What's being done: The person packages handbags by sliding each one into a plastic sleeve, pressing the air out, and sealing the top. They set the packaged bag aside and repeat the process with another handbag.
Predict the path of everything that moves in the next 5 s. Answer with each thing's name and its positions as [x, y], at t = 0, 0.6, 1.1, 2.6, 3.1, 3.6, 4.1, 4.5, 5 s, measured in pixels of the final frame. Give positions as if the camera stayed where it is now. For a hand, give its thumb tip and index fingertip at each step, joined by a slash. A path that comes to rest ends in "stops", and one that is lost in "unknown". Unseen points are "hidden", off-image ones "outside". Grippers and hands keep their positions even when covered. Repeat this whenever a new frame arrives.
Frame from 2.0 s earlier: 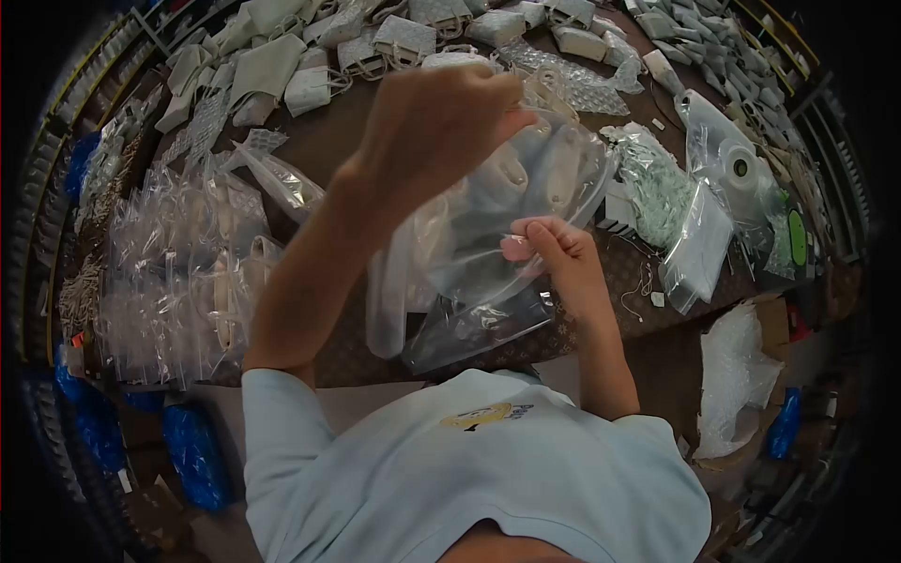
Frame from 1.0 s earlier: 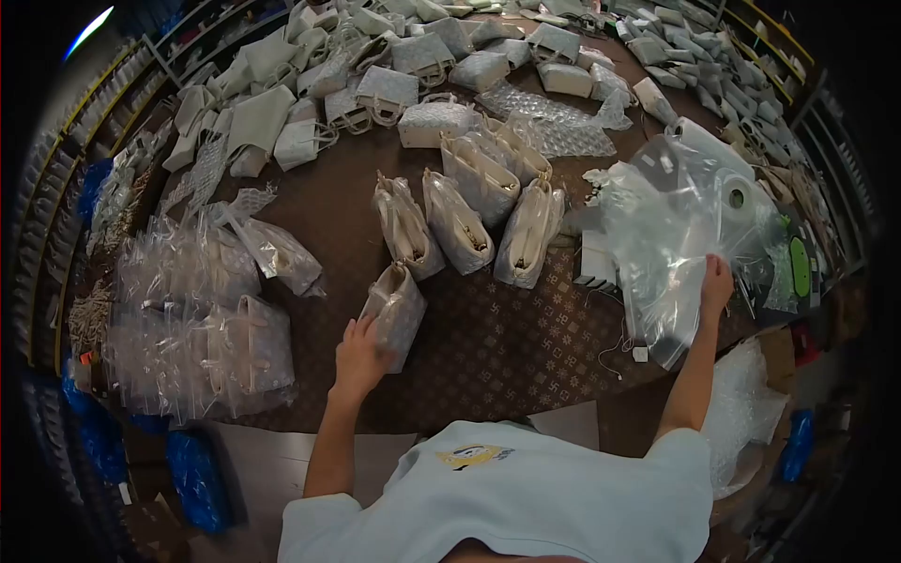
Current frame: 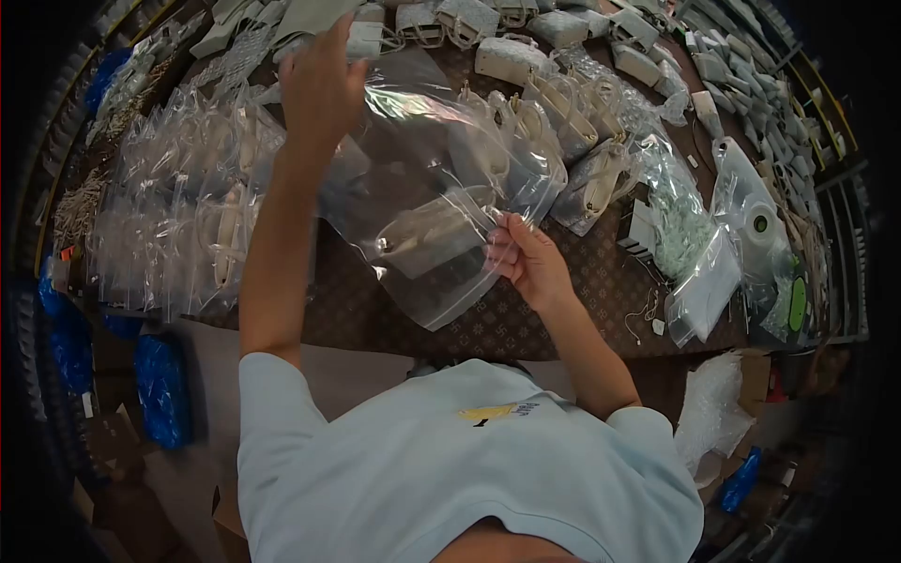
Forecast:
white patterned handbag: [436, 236] [471, 289] [479, 286] [479, 286] [479, 286] [479, 286] [479, 286] [479, 286] [489, 301]
clear plastic sleeve: [429, 197] [501, 274] [452, 236] [463, 265] [474, 266] [481, 260] [451, 229] [433, 182] [449, 235]
left hand: [375, 67]/[354, 48] [470, 367]/[481, 328] [385, 202]/[376, 181] [479, 307]/[479, 306] [486, 298]/[486, 294] [449, 294]/[449, 293] [351, 242]/[348, 245] [383, 257]/[383, 250] [399, 294]/[416, 292]
right hand: [519, 217]/[496, 218] [569, 244]/[549, 240] [539, 262]/[520, 263] [491, 295]/[489, 304] [496, 293]/[488, 299] [509, 290]/[508, 284] [547, 214]/[548, 212] [507, 210]/[498, 204] [523, 255]/[513, 260]

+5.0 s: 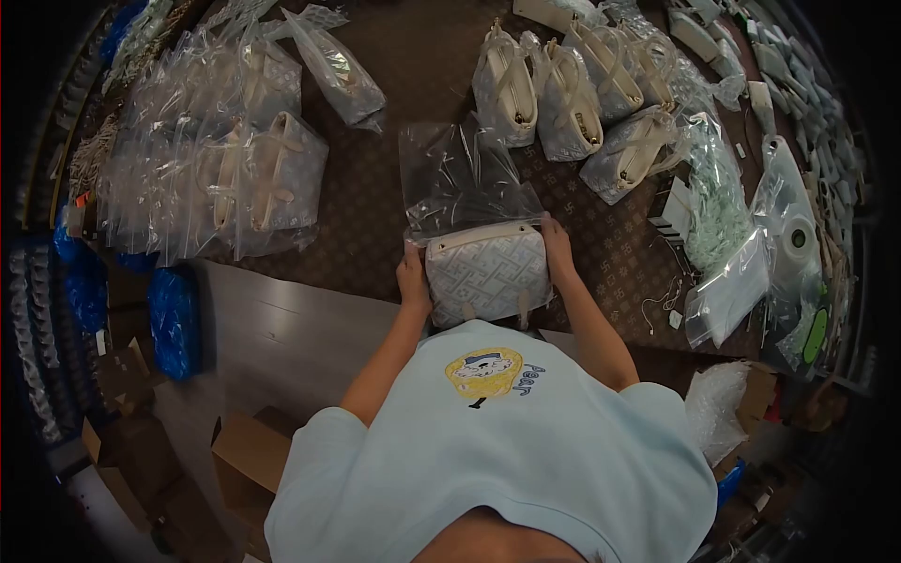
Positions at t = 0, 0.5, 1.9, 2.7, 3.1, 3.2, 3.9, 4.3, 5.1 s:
white patterned handbag: [487, 272] [494, 264] [485, 287] [492, 253] [493, 262] [482, 262] [437, 251] [465, 265] [434, 275]
clear plastic sleeve: [465, 183] [478, 206] [494, 239] [477, 227] [469, 237] [461, 238] [422, 229] [470, 244] [442, 251]
left hand: [403, 242]/[423, 241] [431, 250]/[428, 234] [388, 236]/[393, 199] [363, 243]/[365, 235] [342, 256]/[335, 245] [341, 252]/[329, 234] [566, 237]/[559, 239] [417, 219]/[410, 222] [429, 222]/[400, 191]
right hand: [543, 216]/[532, 218] [553, 237]/[562, 213] [596, 240]/[610, 225] [605, 234]/[606, 200] [585, 230]/[595, 228] [573, 233]/[584, 230] [580, 241]/[588, 236] [581, 256]/[591, 256] [432, 238]/[418, 200]

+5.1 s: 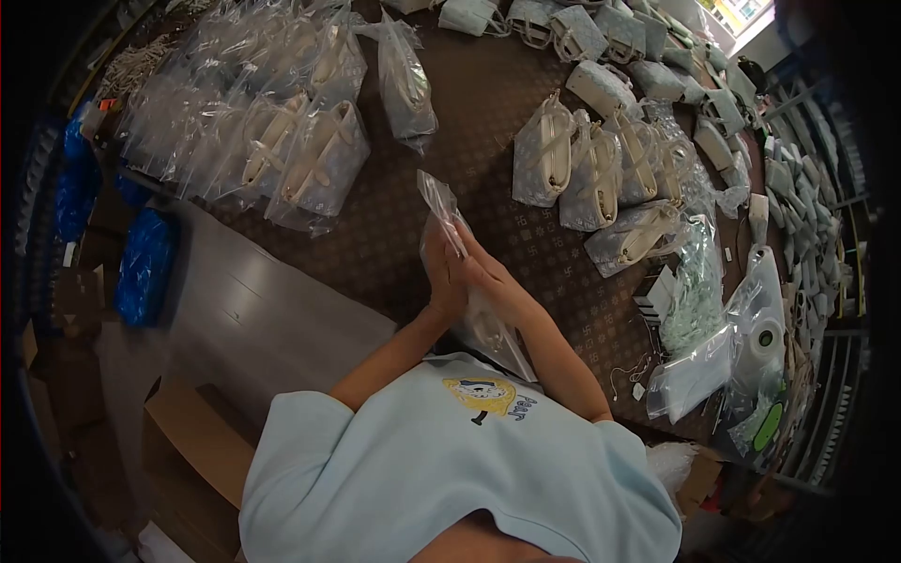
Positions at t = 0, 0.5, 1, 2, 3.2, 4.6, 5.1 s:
white patterned handbag: [465, 289] [472, 303] [478, 292] [448, 77] [459, 88] stops
clear plastic sleeve: [462, 274] [472, 298] [484, 288] [445, 70] [459, 82] stops
white patterned handbag: [543, 153] [543, 153] [543, 153] [543, 153] [499, 270] [505, 285] [505, 285]
clear plastic sleeve: hidden hidden hidden hidden [700, 378] [451, 195] [505, 233]
left hand: [459, 245]/[439, 211] [454, 243]/[453, 240] [354, 178]/[353, 176] [403, 249]/[404, 235] [460, 275]/[454, 252] [421, 208]/[441, 191] [421, 277]/[420, 270]
right hand: [470, 257]/[457, 223] [483, 275]/[490, 277] [511, 297]/[519, 280] [462, 68]/[483, 40] [647, 388]/[669, 383] [502, 285]/[519, 259] [549, 311]/[528, 308]

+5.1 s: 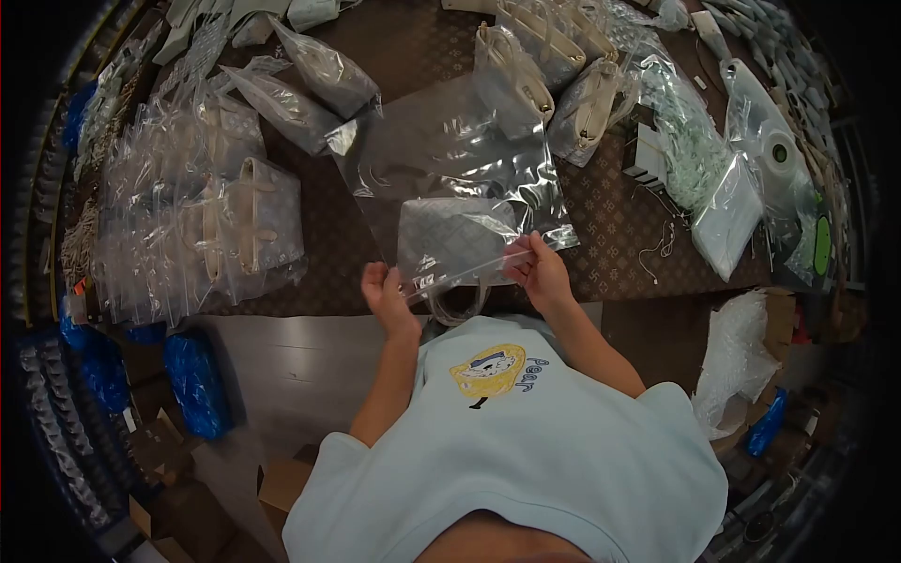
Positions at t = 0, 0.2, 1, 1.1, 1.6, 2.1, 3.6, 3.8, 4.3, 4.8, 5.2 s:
clear plastic sleeve: [450, 183] [479, 198] [470, 198] [458, 199] [466, 204] [466, 200] [465, 201] [464, 197] [448, 135] [442, 122] [445, 156]
left hand: [396, 268]/[396, 260] [450, 225]/[431, 193] [481, 247]/[477, 213] [484, 263]/[482, 230] [470, 249]/[472, 240] [471, 249]/[474, 237] [426, 243]/[427, 239] [430, 239]/[427, 239] [339, 160]/[332, 162] [384, 177]/[386, 177] [388, 212]/[406, 216]
right hand: [535, 234]/[514, 240] [547, 241]/[526, 246] [499, 238]/[492, 244] [498, 238]/[491, 244] [490, 244]/[485, 245] [487, 239]/[479, 241] [502, 233]/[512, 232] [508, 236]/[516, 235] [578, 115]/[576, 106] [531, 176]/[520, 172] [524, 199]/[520, 200]

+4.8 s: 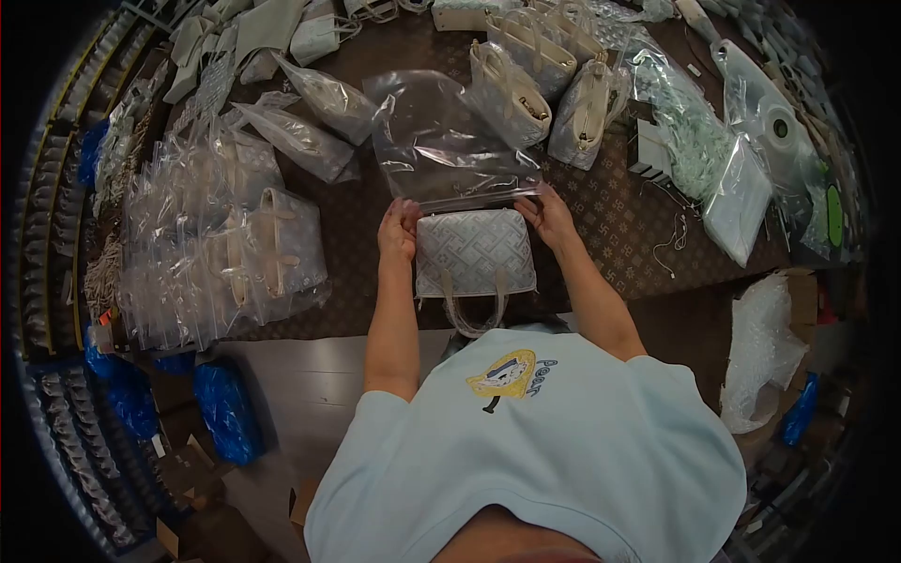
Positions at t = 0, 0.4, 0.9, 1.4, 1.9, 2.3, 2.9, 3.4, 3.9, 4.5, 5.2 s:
white patterned handbag: [474, 253] [480, 263] [488, 255] [485, 214] [484, 213] [479, 222] [470, 229] [456, 241] [450, 240] [483, 241] [500, 250]
clear plastic sleeve: [448, 141] [454, 174] [469, 207] [477, 218] [465, 198] [469, 203] [461, 219] [447, 233] [437, 236] [473, 236] [497, 244]
left hand: [398, 198]/[400, 198] [405, 231]/[422, 234] [420, 264]/[429, 261] [363, 235]/[373, 218] [412, 259]/[408, 222] [387, 232]/[386, 204] [365, 263]/[363, 247] [356, 273]/[344, 257] [536, 199]/[535, 196] [476, 221]/[474, 221] [451, 234]/[448, 237]
right hand: [538, 184]/[527, 181] [533, 207]/[531, 209] [546, 238]/[547, 219] [575, 158]/[583, 173] [566, 215]/[541, 184] [564, 177]/[551, 155] [568, 171]/[566, 154] [546, 188]/[550, 186] [551, 200]/[553, 192] [568, 211]/[575, 206] [545, 246]/[551, 243]

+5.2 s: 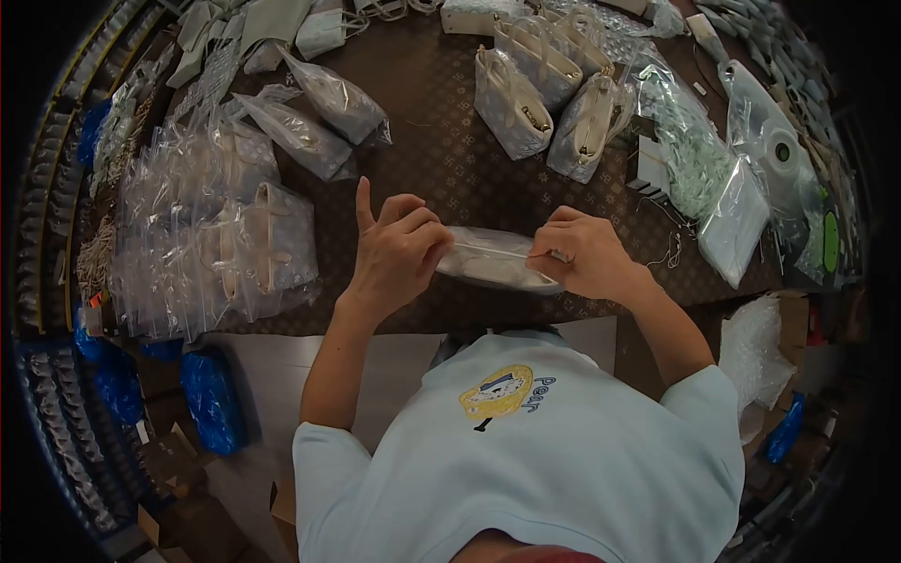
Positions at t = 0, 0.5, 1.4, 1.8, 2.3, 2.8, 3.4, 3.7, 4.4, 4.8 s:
white patterned handbag: [493, 262] [496, 276] [496, 298] [491, 279] [442, 97] [382, 81] [392, 79] stops
clear plastic sleeve: [490, 256] [503, 270] [502, 300] [498, 282] [444, 83] [379, 76] [388, 74] stops
white patterned handbag: [512, 106] [512, 106] [512, 106] [512, 106] [512, 106] [512, 106] [451, 205] [460, 244] [474, 237] [470, 234]
left hand: [445, 243]/[441, 247] [446, 262]/[414, 224] [433, 254]/[428, 254] [345, 234]/[343, 228] [404, 262]/[396, 246] [404, 263]/[399, 248] [361, 219]/[381, 216] [425, 253]/[415, 233] [439, 250]/[427, 239] [436, 246]/[426, 236]
right hand: [538, 261]/[544, 258] [545, 198]/[527, 205] [489, 277]/[492, 272] [498, 296]/[497, 236] [421, 54]/[434, 53] [366, 57]/[385, 31] [474, 271]/[450, 262] [518, 243]/[524, 219] [706, 250]/[717, 233] [705, 249]/[709, 250]

